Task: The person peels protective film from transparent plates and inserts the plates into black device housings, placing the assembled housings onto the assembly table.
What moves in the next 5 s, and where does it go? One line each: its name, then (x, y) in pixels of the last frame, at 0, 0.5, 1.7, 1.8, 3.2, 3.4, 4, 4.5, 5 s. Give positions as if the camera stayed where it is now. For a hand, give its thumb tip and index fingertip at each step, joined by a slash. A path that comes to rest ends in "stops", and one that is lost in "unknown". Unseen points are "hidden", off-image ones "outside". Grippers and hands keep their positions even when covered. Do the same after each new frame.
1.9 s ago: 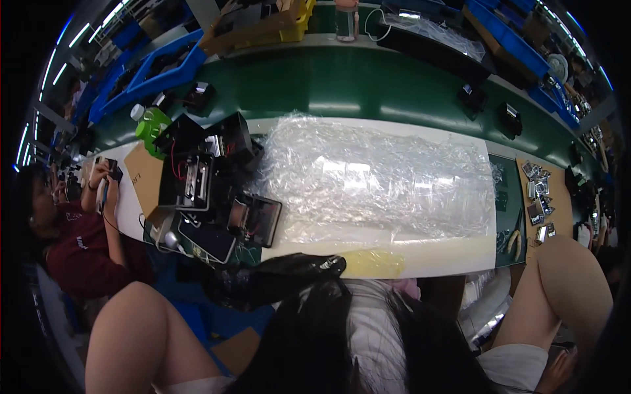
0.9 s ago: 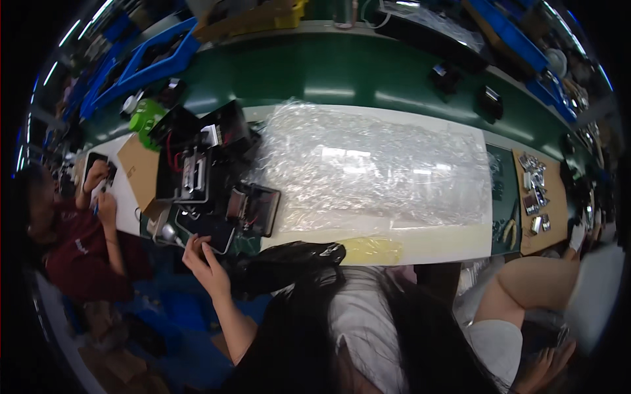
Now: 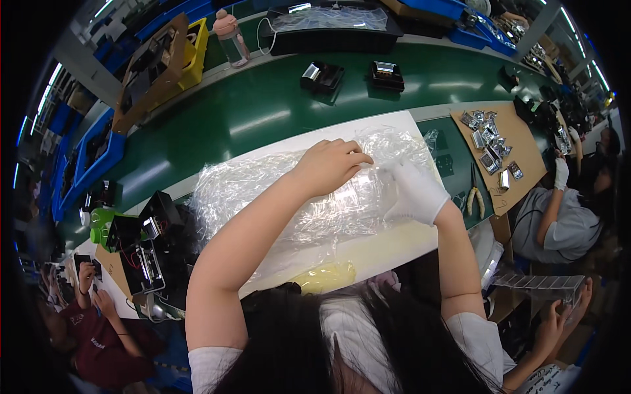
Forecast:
black device housing: (321, 79) (321, 79) (279, 114) (266, 110) (105, 206) stops
black device housing: (385, 77) (385, 77) (385, 77) (385, 77) (275, 89) (295, 103) (271, 159) (232, 122) (147, 187)
transparent plate: hidden hidden hidden hidden (369, 116) (366, 113) (312, 144) hidden hidden
left hand: (360, 166)/(367, 160) (343, 101)/(338, 87) (276, 103)/(269, 109) (268, 104)/(258, 107) (300, 99)/(289, 99) (285, 82)/(289, 92) (261, 106)/(276, 118) (249, 105)/(250, 114) (257, 191)/(254, 186)
right hand: (397, 207)/(389, 174) (459, 193)/(455, 181) (313, 165)/(318, 151) (310, 177)/(314, 159) (377, 131)/(379, 118) (375, 128)/(374, 118) (327, 155)/(325, 147) (295, 180)/(295, 153) (281, 230)/(274, 201)

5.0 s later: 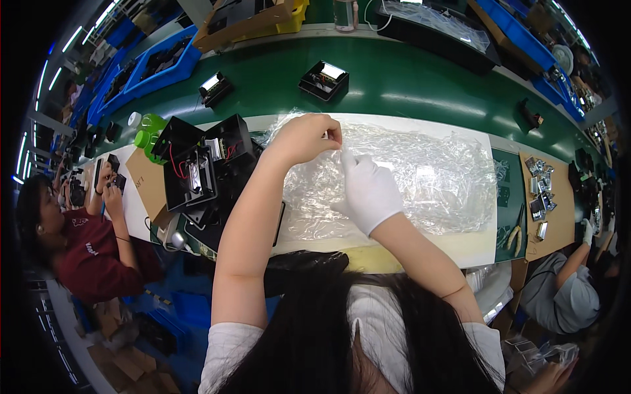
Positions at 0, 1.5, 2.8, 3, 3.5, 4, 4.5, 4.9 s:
black device housing: (192, 179) (277, 215) (382, 177) (394, 185) (414, 189) (415, 90) (333, 71) (333, 71)
transparent plate: hidden (367, 149) (489, 160) (455, 148) (408, 169) hidden hidden hidden
left hand: (335, 148)/(333, 143) (214, 212)/(269, 180) (331, 98)/(374, 148) (362, 101)/(385, 157) (385, 112)/(398, 157) (399, 65)/(389, 69) (343, 130)/(333, 145) (344, 143)/(337, 143)
right hand: (347, 193)/(351, 163) (380, 168)/(378, 151) (478, 155)/(472, 143) (458, 157)/(457, 138) (415, 169)/(417, 146) (412, 141)/(419, 116) (352, 184)/(353, 164) (368, 238)/(366, 239)

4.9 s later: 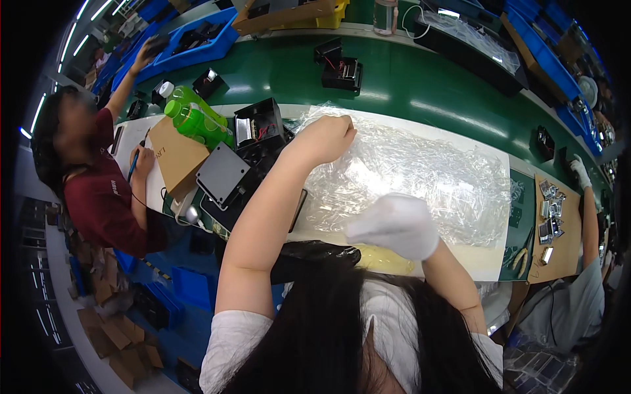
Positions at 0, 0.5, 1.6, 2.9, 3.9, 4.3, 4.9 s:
black device housing: (259, 123) (279, 113) (404, 136) (443, 79) stops
black device housing: (543, 143) (543, 143) (543, 143) (543, 143) (543, 143) (511, 109) (525, 145)
transparent plate: hidden (407, 138) (430, 137) hidden hidden hidden hidden
transparent plate: hidden hidden hidden hidden hidden (523, 186) (501, 149)
left hand: (353, 134)/(347, 134) (277, 131)/(270, 106) (376, 95)/(403, 122) (469, 183)/(477, 176) (482, 180)/(480, 167) (478, 113)/(467, 101) (462, 91)/(475, 134)
right hand: (361, 228)/(359, 229) (412, 158)/(416, 142) (434, 149)/(431, 150) (485, 230)/(489, 204) (529, 267)/(537, 259) (523, 192)/(522, 186) (500, 158)/(499, 157)

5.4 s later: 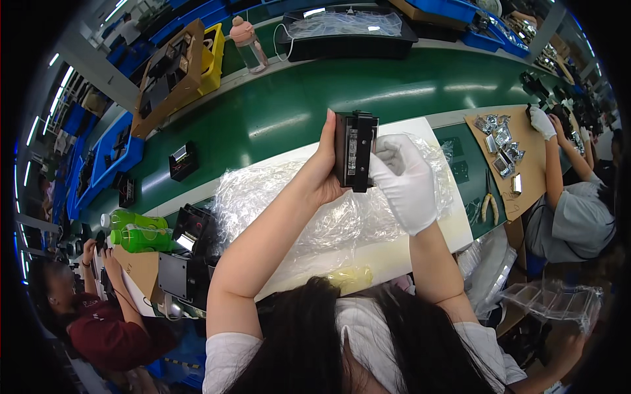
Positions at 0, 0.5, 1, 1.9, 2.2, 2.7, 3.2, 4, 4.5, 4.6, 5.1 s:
black device housing: (355, 151) (352, 152) (330, 158) (327, 178) (316, 189) (231, 140) (209, 176) (238, 206) (222, 246) stops
transparent plate: (375, 153) (360, 156) (342, 158) (345, 176) (334, 161) hidden hidden hidden hidden hidden hidden
clear protective film strip: hidden hidden hidden hidden hidden hidden hidden (509, 112) (233, 305) (248, 318) (261, 317)
left hand: (331, 111)/(373, 136) (320, 114)/(360, 128) (331, 161)/(330, 112) (341, 186)/(341, 153) (332, 179)/(329, 155) (250, 152)/(228, 129) (234, 169)/(208, 158) (259, 212)/(241, 193) (222, 280)/(238, 271) (223, 294)/(236, 290) (236, 304)/(244, 303)
right hand: (369, 155)/(371, 146) (377, 152)/(377, 131) (368, 142)/(362, 126) (335, 198)/(343, 152) (352, 173)/(361, 144) (353, 41)/(350, 37) (299, 216)/(299, 209) (508, 168)/(512, 153) (325, 284)/(319, 274) (337, 226)/(332, 210) (282, 184)/(280, 153)

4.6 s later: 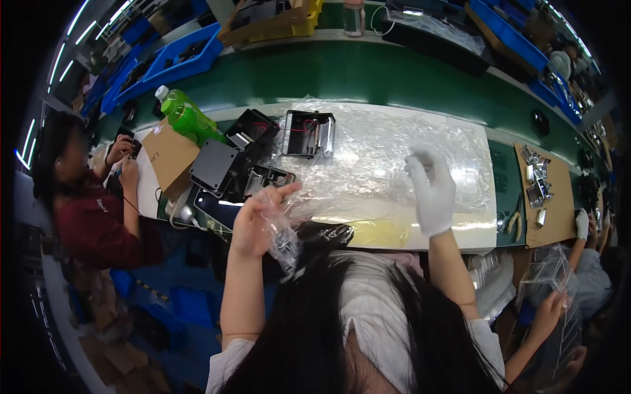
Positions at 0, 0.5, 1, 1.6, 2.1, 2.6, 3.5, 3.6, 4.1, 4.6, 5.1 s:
black device housing: (309, 135) (309, 135) (309, 135) (309, 135) (309, 135) (321, 137) (291, 289) (290, 290) (282, 256) (290, 261) (297, 254)
transparent plate: hidden hidden hidden (357, 145) (373, 154) (394, 144) (305, 262) (304, 266) (286, 248) (296, 263) (300, 255)
clear protective film strip: (281, 234) (297, 237) (326, 173) (356, 202) (344, 199) (261, 188) (266, 262) (264, 265) (259, 275) (254, 263) (260, 257)
left hand: (267, 198)/(284, 199) (276, 214)/(285, 215) (284, 185)/(299, 165) (365, 179)/(365, 184) (335, 169)/(337, 182) (317, 160)/(316, 144) (285, 260)/(288, 254) (285, 263)/(286, 259) (258, 206)/(267, 217) (260, 208)/(270, 219) (263, 205)/(274, 213)
right hand: (414, 168)/(413, 155) (362, 126)/(368, 103) (369, 114)/(370, 108) (367, 150)/(348, 145) (412, 140)/(378, 136) (434, 127)/(391, 127) (285, 222)/(295, 245) (282, 228)/(292, 245) (321, 187)/(295, 188) (309, 241)/(303, 221) (319, 233)/(312, 205)

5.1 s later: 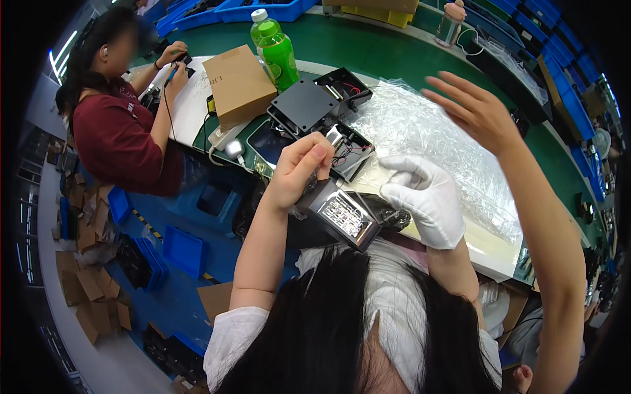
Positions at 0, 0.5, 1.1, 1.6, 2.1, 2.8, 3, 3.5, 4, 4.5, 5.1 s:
black device housing: (340, 214) (314, 212) (354, 176) (348, 178) stops
black device housing: hidden (461, 65) (461, 65) (461, 65) (461, 65) (461, 65) (461, 65) (461, 65) (461, 65) (461, 65) (417, 50)
transparent plate: (346, 216) (316, 214) hidden hidden hidden hidden hidden hidden hidden hidden hidden
clear protective film strip: (301, 207) hidden hidden (300, 235) hidden hidden hidden hidden hidden hidden hidden
left hand: (324, 151)/(331, 164) (288, 161)/(292, 171) (318, 126)/(330, 140) (264, 216)/(273, 216) (290, 183)/(304, 172) (305, 223)/(304, 214) (284, 226)/(286, 219) (390, 100)/(390, 95) (385, 109)/(395, 109) (382, 116)/(391, 113) (393, 67)/(389, 56)
right hand: (384, 193)/(381, 165) (478, 86)/(475, 87) (387, 216)/(386, 191) (367, 210)/(350, 172) (356, 196)/(346, 145) (424, 146)/(425, 122) (403, 134)/(408, 106) (391, 148)/(401, 112) (391, 148)/(402, 110) (402, 147)/(405, 148) (496, 112)/(495, 111)

